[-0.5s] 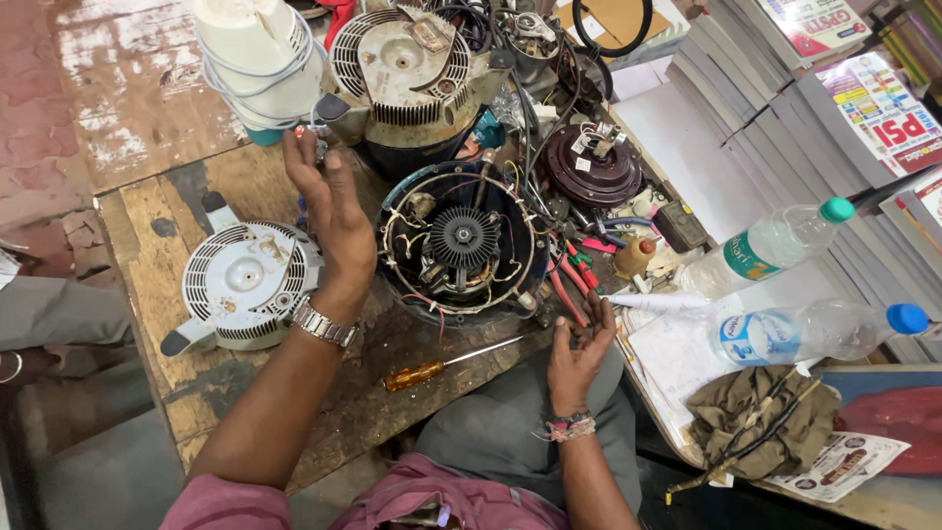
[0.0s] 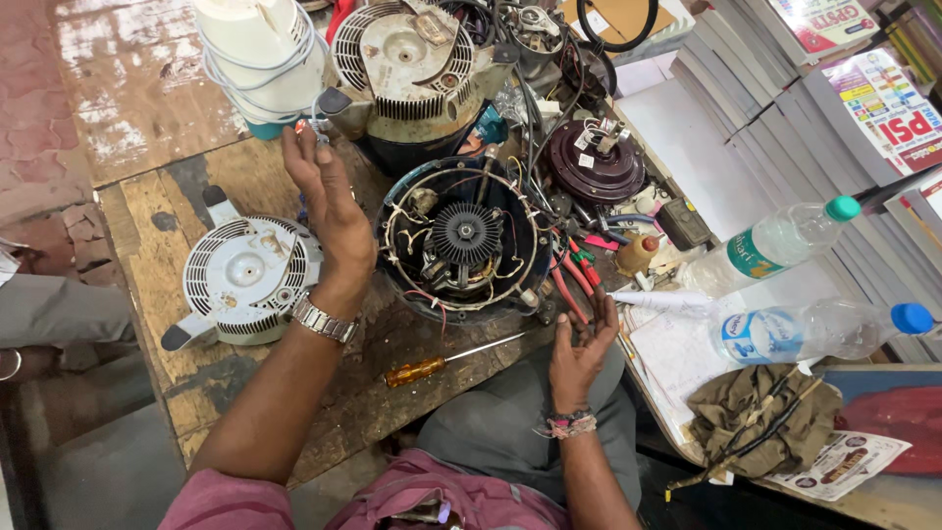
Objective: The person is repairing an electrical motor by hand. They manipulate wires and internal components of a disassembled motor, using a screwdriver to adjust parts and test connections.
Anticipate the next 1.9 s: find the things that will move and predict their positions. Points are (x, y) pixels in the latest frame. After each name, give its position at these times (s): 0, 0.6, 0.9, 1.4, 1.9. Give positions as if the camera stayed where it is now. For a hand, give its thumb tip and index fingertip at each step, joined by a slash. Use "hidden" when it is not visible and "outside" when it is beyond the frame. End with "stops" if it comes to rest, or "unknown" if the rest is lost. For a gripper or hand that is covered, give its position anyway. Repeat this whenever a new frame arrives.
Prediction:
left hand: (321, 154)/(286, 126) (315, 153)/(298, 129) (355, 154)/(356, 141) (376, 150)/(392, 157) (378, 153)/(387, 159)
right hand: (564, 317)/(607, 295) (586, 307)/(635, 279) (660, 265)/(744, 249) outside/(852, 342) (644, 327)/(611, 317)

